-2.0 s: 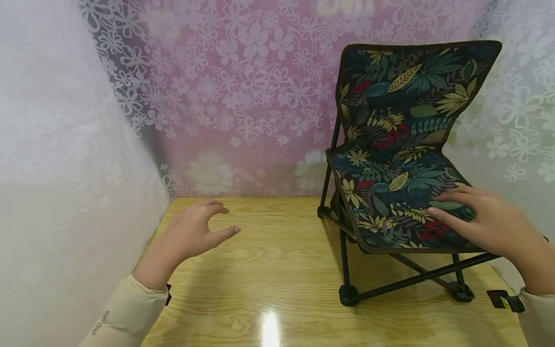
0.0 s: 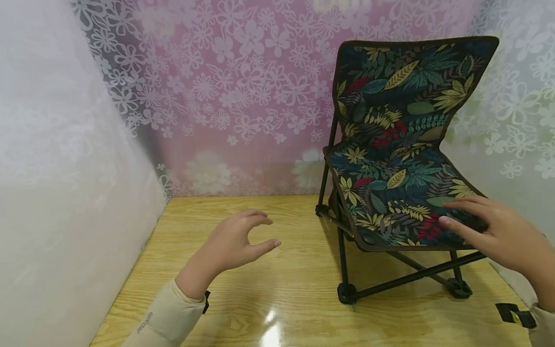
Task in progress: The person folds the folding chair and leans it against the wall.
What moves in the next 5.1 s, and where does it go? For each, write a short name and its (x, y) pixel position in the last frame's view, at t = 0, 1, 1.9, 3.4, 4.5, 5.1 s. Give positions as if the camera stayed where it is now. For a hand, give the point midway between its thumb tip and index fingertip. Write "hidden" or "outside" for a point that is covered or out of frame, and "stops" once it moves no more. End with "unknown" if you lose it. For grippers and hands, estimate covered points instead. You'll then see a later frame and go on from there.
left hand: (282, 232) (304, 233) (326, 231) (380, 247) (401, 252) (400, 247)
right hand: (444, 214) (459, 218) (479, 223) (483, 234) (481, 232) (479, 230)

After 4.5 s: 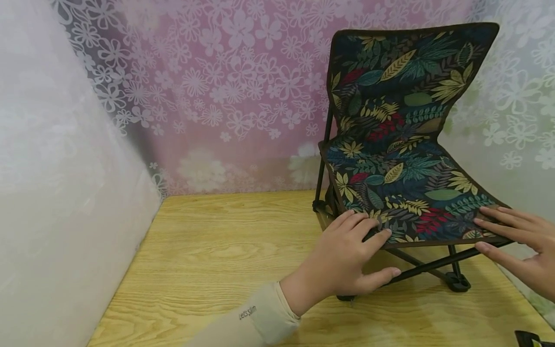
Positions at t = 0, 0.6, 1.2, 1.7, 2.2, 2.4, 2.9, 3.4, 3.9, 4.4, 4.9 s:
leaf-patterned folding chair: (391, 157) (390, 156) (390, 156) (392, 157) (394, 157) (395, 158) (397, 158) (400, 158) (403, 158) stops

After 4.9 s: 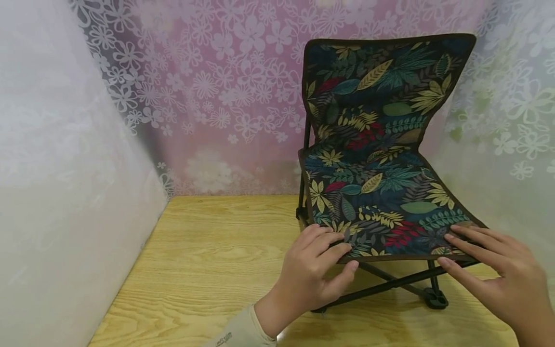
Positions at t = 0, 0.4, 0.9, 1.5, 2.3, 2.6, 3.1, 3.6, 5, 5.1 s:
leaf-patterned folding chair: (369, 167) (371, 167) (372, 166) (374, 167) (378, 166) (379, 167) (380, 167) (381, 168) (388, 167) (389, 167)
right hand: (445, 246) (444, 247) (445, 248) (446, 249) (446, 250) (446, 249) (450, 250) (457, 250) stops

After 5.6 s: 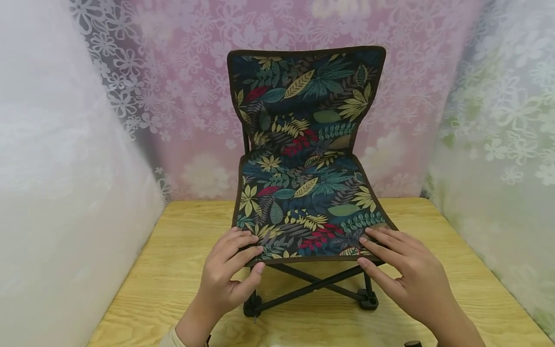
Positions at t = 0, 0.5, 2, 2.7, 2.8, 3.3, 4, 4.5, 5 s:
right hand: (364, 251) (366, 250) (388, 248) (388, 249) (389, 249) (390, 251) (389, 249) (388, 246) (386, 242)

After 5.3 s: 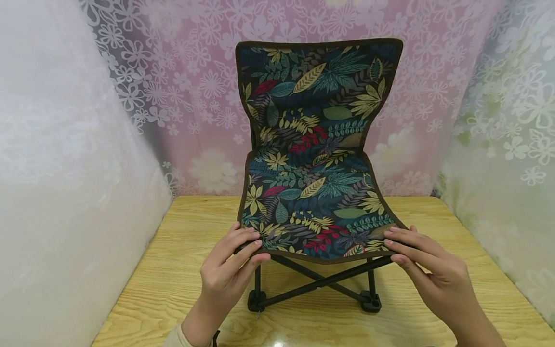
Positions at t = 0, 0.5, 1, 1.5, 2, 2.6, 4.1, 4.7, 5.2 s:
left hand: (272, 249) (272, 247) (273, 245) (273, 242) (273, 242) (274, 239) (278, 233) (279, 229) unknown
right hand: (396, 248) (396, 245) (394, 243) (393, 242) (392, 240) (392, 239) (389, 232) (386, 227) (384, 224)

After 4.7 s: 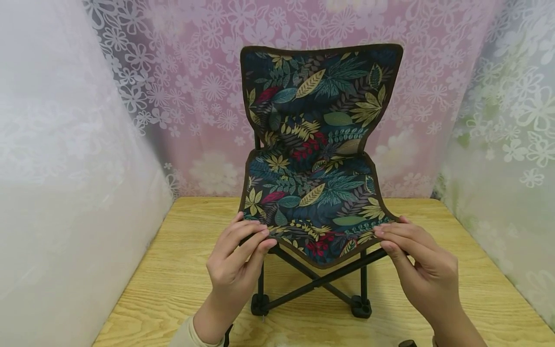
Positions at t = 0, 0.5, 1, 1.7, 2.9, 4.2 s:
right hand: (385, 238) (383, 234) (381, 230) (379, 228) (374, 222) (364, 215)

